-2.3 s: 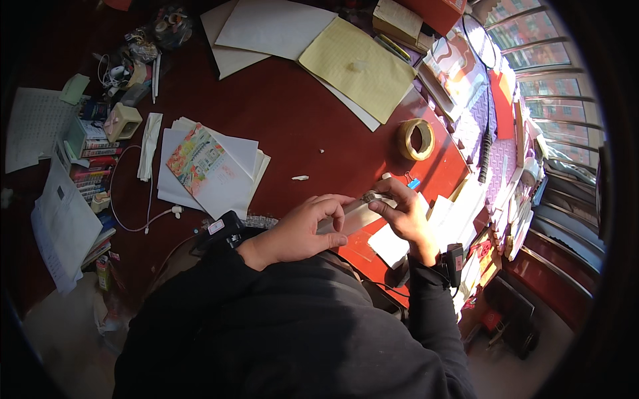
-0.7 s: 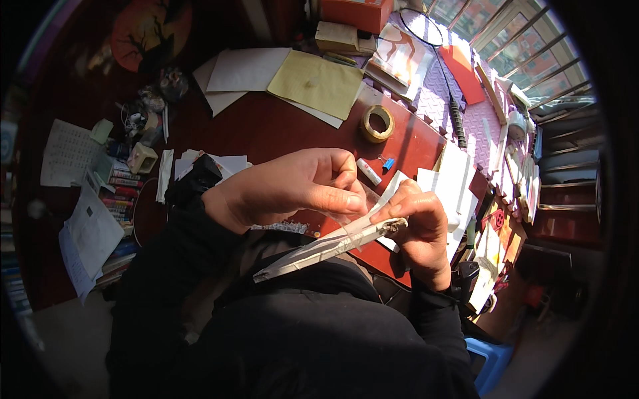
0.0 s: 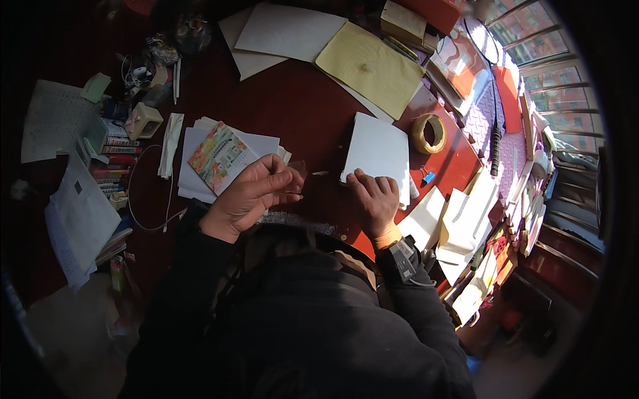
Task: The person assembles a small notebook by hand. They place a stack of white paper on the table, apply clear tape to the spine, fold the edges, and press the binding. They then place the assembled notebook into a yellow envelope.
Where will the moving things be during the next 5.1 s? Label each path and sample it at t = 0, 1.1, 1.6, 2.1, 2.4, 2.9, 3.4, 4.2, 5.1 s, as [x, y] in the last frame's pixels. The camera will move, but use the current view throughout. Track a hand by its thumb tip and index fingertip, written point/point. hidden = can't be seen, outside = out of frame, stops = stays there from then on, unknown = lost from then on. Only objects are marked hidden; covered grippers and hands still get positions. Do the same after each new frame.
white notebook: [378, 155] [364, 162] stops
piece of clear tape: [297, 177] [335, 193] [335, 192] [330, 195] [339, 194] [336, 194] stops
left hand: [288, 170]/[279, 175] [326, 191]/[316, 185] [326, 189]/[314, 184] [324, 183]/[316, 185] [327, 187]/[317, 183] stops
right hand: [359, 184]/[353, 174] [350, 195]/[349, 187] [350, 198]/[348, 189] [351, 200]/[349, 190] [350, 203]/[350, 195] [349, 204]/[350, 195] [350, 202]/[348, 195] [347, 209]/[342, 194] [349, 213]/[341, 191]

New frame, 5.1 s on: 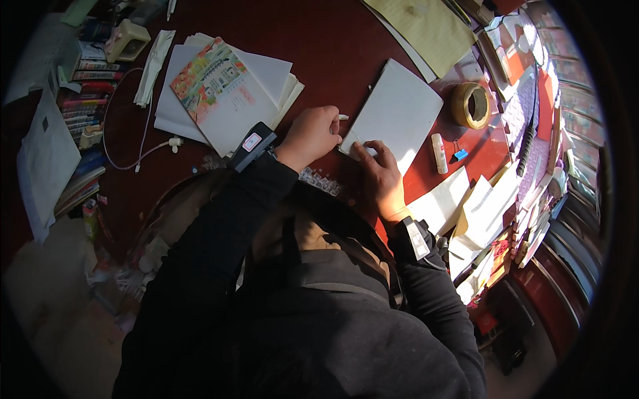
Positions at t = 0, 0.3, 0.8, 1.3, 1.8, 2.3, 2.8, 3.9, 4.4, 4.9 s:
white notebook: [393, 117] [393, 117] [393, 120] [394, 121] [391, 122] [392, 120] [393, 120] [555, 244] [555, 274] [559, 270]
piece of clear tape: [347, 146] [348, 146] [347, 147] [347, 149] [346, 150] [346, 151] [346, 150] [486, 353] [506, 369] [512, 363]
left hand: [339, 139]/[331, 130] [340, 138]/[332, 129] [341, 138]/[333, 129] [340, 140]/[334, 130] [339, 141]/[333, 132] [339, 141]/[333, 132] [339, 140]/[334, 132] [492, 355]/[495, 322] [512, 372]/[514, 347] [514, 367]/[522, 335]
right hand: [363, 174]/[358, 145] [362, 176]/[359, 140] [391, 156]/[422, 153] [391, 150]/[416, 153] [392, 150]/[403, 149] [395, 147]/[415, 150] [398, 146]/[405, 142] [501, 243]/[490, 207] [500, 241]/[489, 202] [496, 246]/[489, 205]

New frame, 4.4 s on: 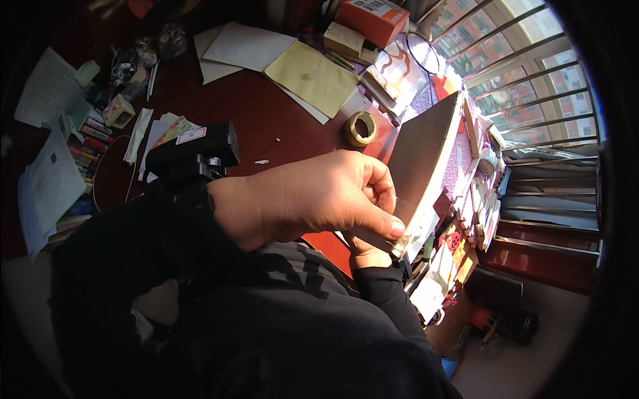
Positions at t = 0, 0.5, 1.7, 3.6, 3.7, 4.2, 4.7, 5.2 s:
white notebook: [419, 175] [424, 172] [309, 206] [282, 256] [282, 256] [283, 257] [305, 229] [336, 207]
piece of clear tape: [398, 239] [415, 243] [362, 215] [349, 227] [349, 227] [349, 229] hidden hidden
left hand: [404, 236]/[388, 218] [415, 241]/[403, 217] [315, 201]/[347, 175] [302, 249]/[302, 227] [301, 249]/[302, 227] [302, 248]/[302, 223] [307, 216]/[321, 185] [319, 201]/[369, 161]
right hand: [388, 197]/[365, 174] [383, 199]/[363, 175] [368, 177]/[348, 162] [346, 228]/[348, 193] [346, 232]/[347, 192] [347, 226]/[340, 202] [367, 208]/[356, 194] [369, 208]/[371, 190]

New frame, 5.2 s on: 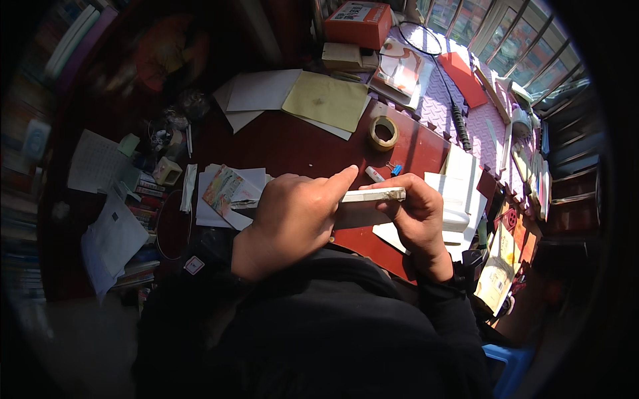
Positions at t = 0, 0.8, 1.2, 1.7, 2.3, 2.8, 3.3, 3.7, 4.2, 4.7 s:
white notebook: [344, 209] [311, 218] [276, 203] [283, 174] [297, 175] [303, 190] [272, 195] [247, 179] [308, 180] [299, 154]
left hand: [329, 207]/[360, 161] [311, 229]/[306, 205] [307, 219]/[292, 178] [298, 217]/[292, 196] [303, 224]/[302, 202] [302, 230]/[292, 203] [286, 218]/[256, 158] [297, 211]/[268, 160] [299, 208]/[279, 185] [310, 209]/[305, 178]
right hand: [378, 204]/[376, 187] [437, 219]/[432, 203] [407, 223]/[408, 209] [401, 224]/[403, 210] [403, 225]/[404, 213] [408, 230]/[408, 217] [409, 232]/[408, 221] [399, 233]/[400, 220] [359, 200]/[366, 194] [365, 203]/[380, 196]

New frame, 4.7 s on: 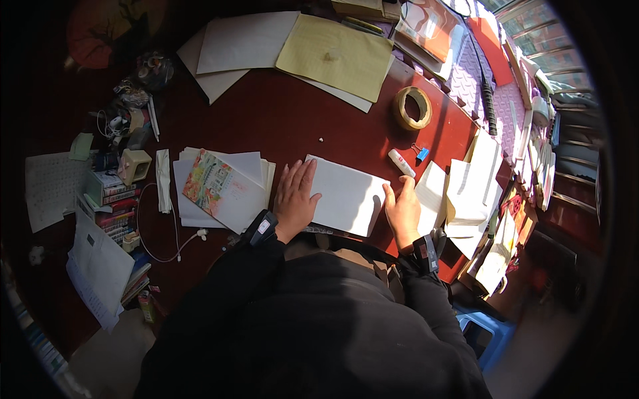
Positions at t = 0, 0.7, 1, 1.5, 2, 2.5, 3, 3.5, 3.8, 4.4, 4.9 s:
roll of clear tape: [411, 108] [411, 108] [413, 108] [409, 116] [400, 213] [403, 226] [385, 252] [426, 287] outside [416, 251] [358, 148]
left hand: [318, 196]/[313, 161] [325, 203]/[331, 170] [307, 214]/[307, 192] [319, 206]/[313, 193] [374, 221]/[378, 210] [369, 226]/[374, 230] [340, 228]/[340, 229] [344, 293]/[337, 296] outside [355, 264]/[346, 265] [311, 181]/[307, 181]
right hand: [383, 189]/[399, 181] [374, 209]/[393, 185] [415, 146]/[419, 123] [404, 144]/[409, 137] [382, 241]/[393, 230] [387, 244]/[408, 217] [380, 254]/[373, 221] [415, 280]/[413, 266] outside [408, 241]/[410, 225] [358, 170]/[348, 150]

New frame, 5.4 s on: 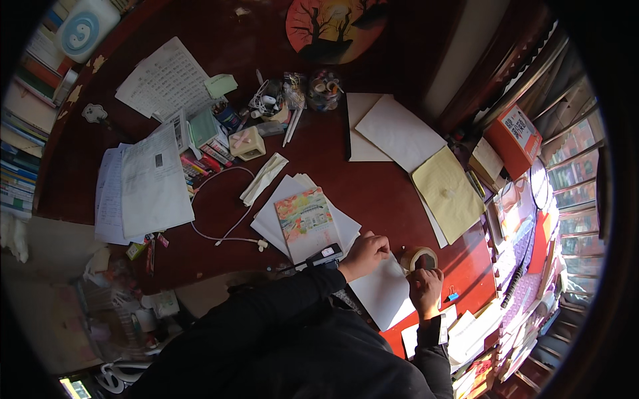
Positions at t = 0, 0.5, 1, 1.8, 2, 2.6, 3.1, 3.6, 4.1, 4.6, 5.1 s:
roll of clear tape: [420, 262] [423, 254] [425, 253] [424, 255] [424, 254] [424, 254] [424, 254] [424, 254] [424, 252] [407, 304] [401, 302]
tiny white paper scrap: [400, 242] [397, 238] [394, 234] [375, 207] hidden hidden hidden hidden hidden hidden hidden
left hand: [386, 254]/[383, 253] [392, 237]/[388, 236] [393, 233]/[389, 231] [373, 206]/[366, 205] [346, 182]/[338, 186] [321, 76]/[324, 74] [323, 65]/[323, 64] [388, 268]/[385, 265] [390, 235]/[392, 226] [380, 273]/[377, 272] [379, 277]/[377, 276]
right hand: [410, 276]/[414, 276] [412, 265]/[416, 263] [412, 266]/[417, 264] [410, 268]/[419, 258] [416, 267]/[426, 258] [414, 284]/[420, 278] [412, 285]/[416, 281] [380, 277]/[384, 273] [411, 275]/[412, 275] [410, 309]/[414, 306] [398, 292]/[400, 293]

